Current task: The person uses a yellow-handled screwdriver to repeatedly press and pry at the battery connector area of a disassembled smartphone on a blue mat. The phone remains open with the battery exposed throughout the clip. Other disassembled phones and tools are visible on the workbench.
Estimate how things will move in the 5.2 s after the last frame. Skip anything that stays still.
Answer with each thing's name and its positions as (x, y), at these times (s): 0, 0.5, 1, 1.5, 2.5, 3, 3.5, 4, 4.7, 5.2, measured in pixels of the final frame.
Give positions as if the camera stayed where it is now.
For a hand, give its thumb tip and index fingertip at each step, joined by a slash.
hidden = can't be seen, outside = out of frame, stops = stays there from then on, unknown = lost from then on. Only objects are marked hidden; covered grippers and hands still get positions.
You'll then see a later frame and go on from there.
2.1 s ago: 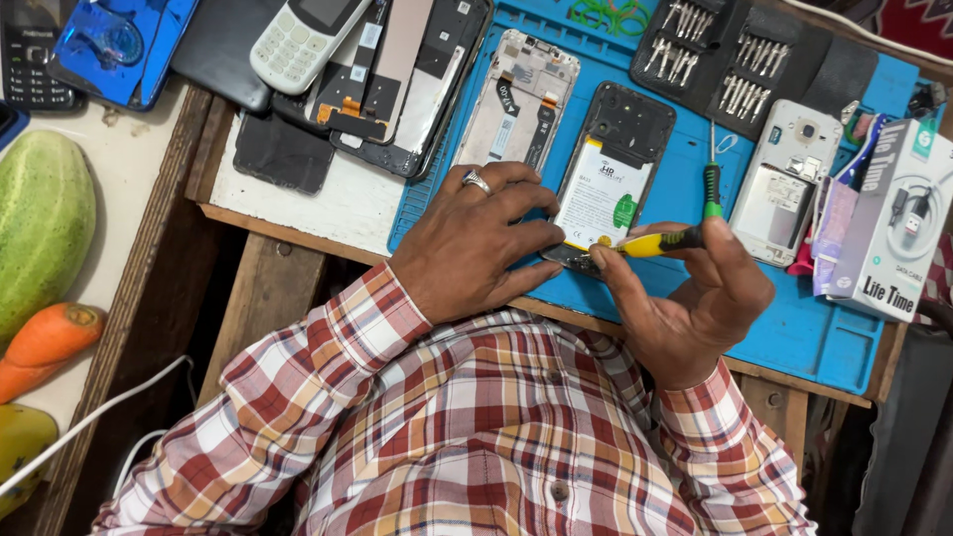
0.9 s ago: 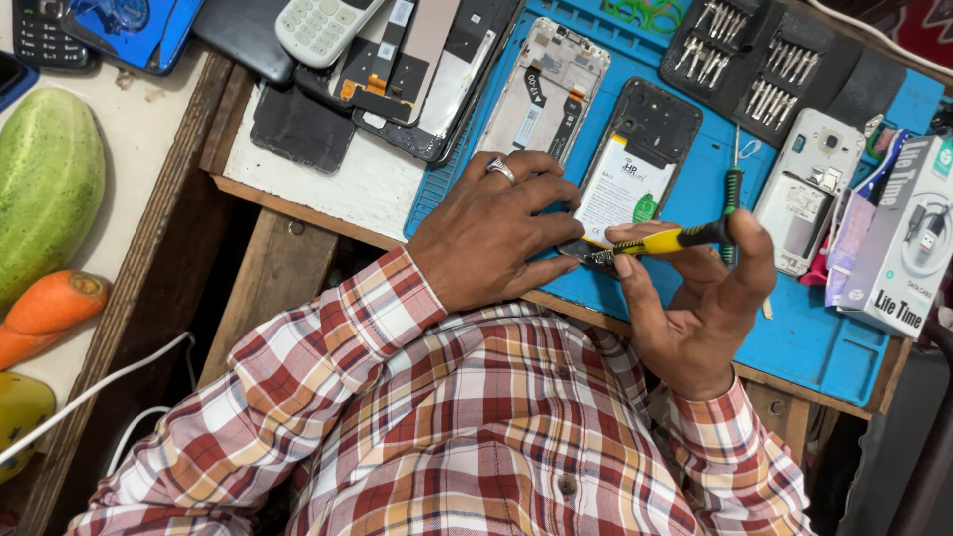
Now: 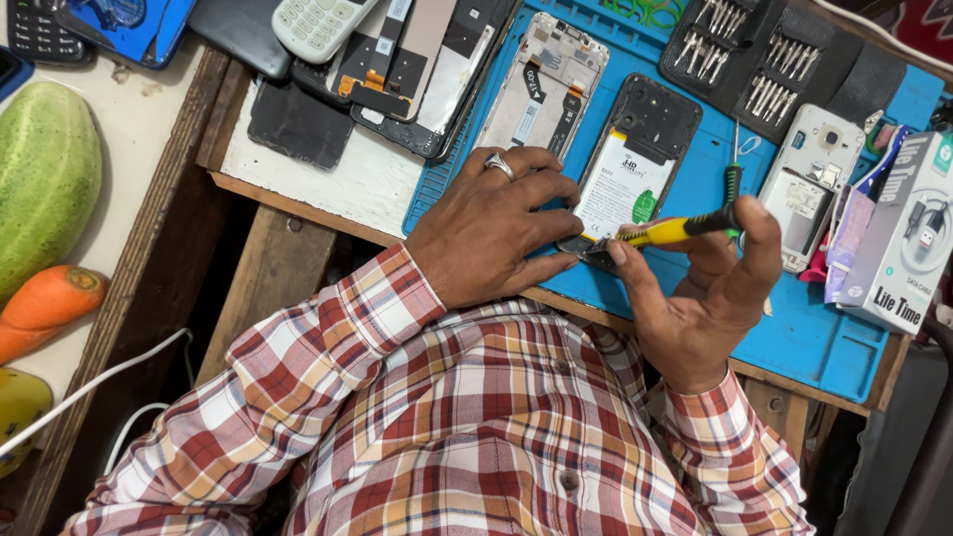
yellow and black screwdriver: (664, 232) (671, 230) (670, 227) (668, 226) (623, 268) (623, 278) (617, 276) (624, 260) (643, 229) (639, 225)
left hand: (571, 268)/(568, 232) (572, 266)/(568, 229) (574, 266)/(569, 230) (575, 267)/(568, 231) (607, 289)/(610, 260) (603, 299)/(616, 264) (603, 290)/(614, 258) (616, 277)/(626, 232) (614, 260)/(602, 239) (626, 269)/(600, 231)
right hand: (619, 246)/(741, 199) (623, 241)/(751, 201) (620, 241)/(749, 199) (624, 245)/(738, 197) (646, 271)/(679, 259) (648, 280)/(688, 276) (642, 276)/(676, 275) (643, 272)/(676, 267) (703, 262)/(714, 209) (694, 257)/(706, 204)

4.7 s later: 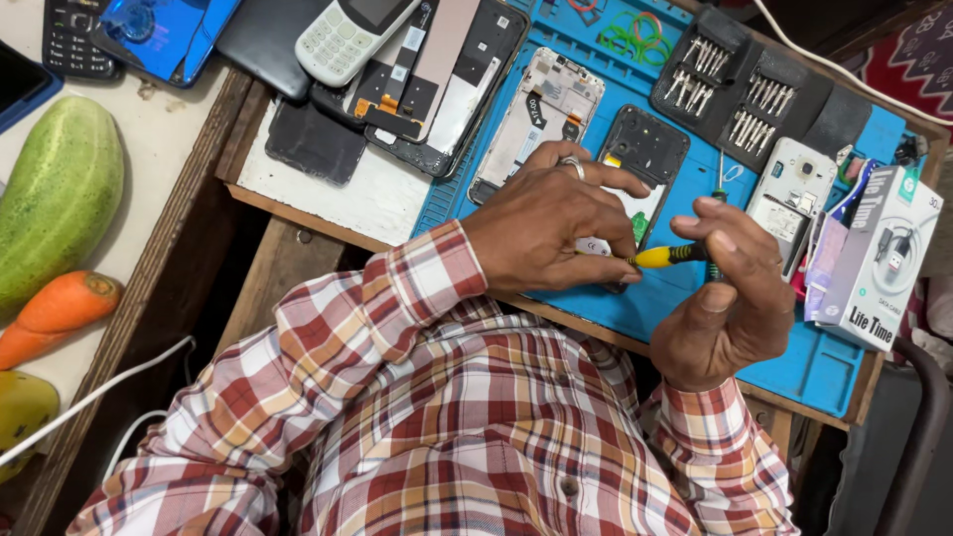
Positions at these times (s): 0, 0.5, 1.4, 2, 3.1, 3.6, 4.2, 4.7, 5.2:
yellow and black screwdriver: (654, 258) (650, 254) (656, 257) (657, 264) (653, 252) (659, 247) (665, 249) (702, 235) (699, 233)
left hand: (624, 287)/(611, 267) (636, 297)/(608, 259) (641, 291)/(612, 254) (629, 294)/(649, 234) (648, 299)/(615, 257) (638, 288)/(603, 249) (643, 289)/(641, 259) (641, 223)/(641, 211) (582, 279)/(586, 249)
right hand: (716, 290)/(723, 240) (708, 284)/(716, 235) (712, 301)/(727, 241) (709, 300)/(725, 245) (687, 281)/(714, 233) (682, 270)/(730, 228) (684, 267)/(734, 235) (708, 245)/(786, 226) (713, 243)/(789, 216)

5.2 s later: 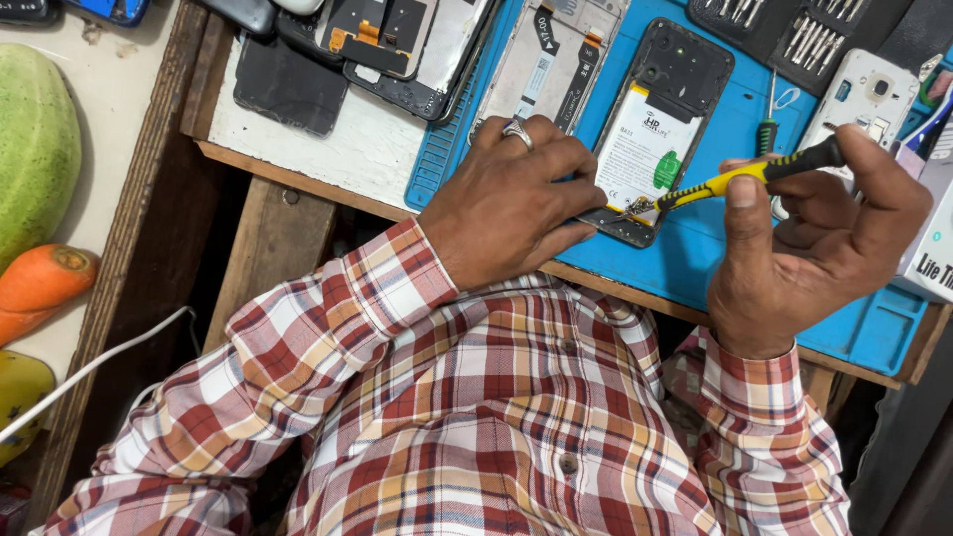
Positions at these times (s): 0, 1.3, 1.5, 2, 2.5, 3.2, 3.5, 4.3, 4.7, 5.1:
yellow and black screwdriver: (725, 183) (662, 217) (673, 210) (678, 205) (681, 203) (640, 236) (631, 248) (612, 245) (612, 232) (617, 236)
left hand: (588, 239)/(594, 205) (623, 255)/(644, 204) (654, 244)/(653, 212) (642, 246)/(641, 213) (667, 244)/(627, 202) (611, 257)/(626, 236) (612, 256)/(615, 220) (597, 248)/(586, 225) (596, 234)/(582, 212) (599, 240)/(598, 215)
right hand: (741, 195)/(836, 161) (667, 230)/(739, 195) (692, 243)/(752, 188) (737, 254)/(754, 180) (745, 258)/(758, 175) (618, 309)/(700, 227) (596, 332)/(675, 253) (584, 323)/(664, 260) (584, 311)/(663, 251) (589, 309)/(663, 251)

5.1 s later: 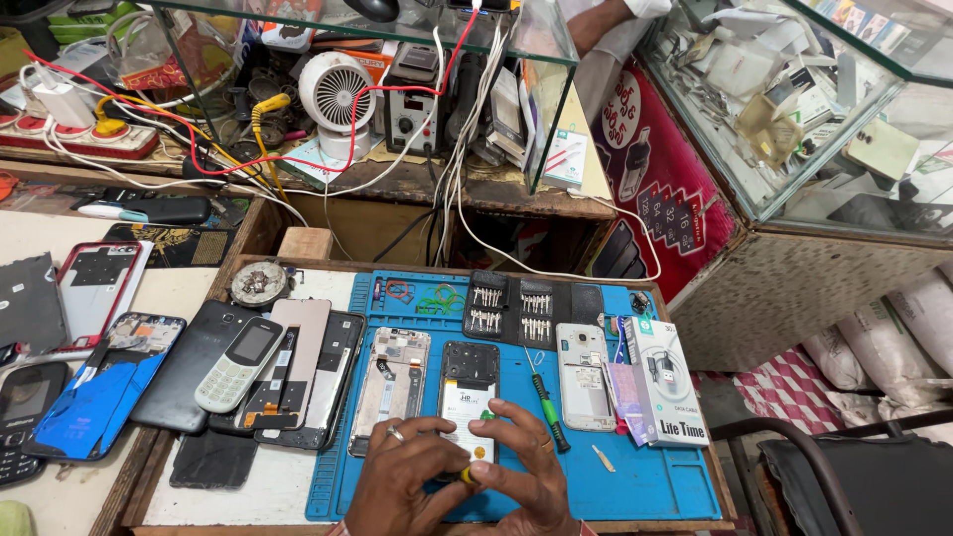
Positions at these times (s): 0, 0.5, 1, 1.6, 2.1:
right hand: outside/(476, 466) outside/(480, 456) stops

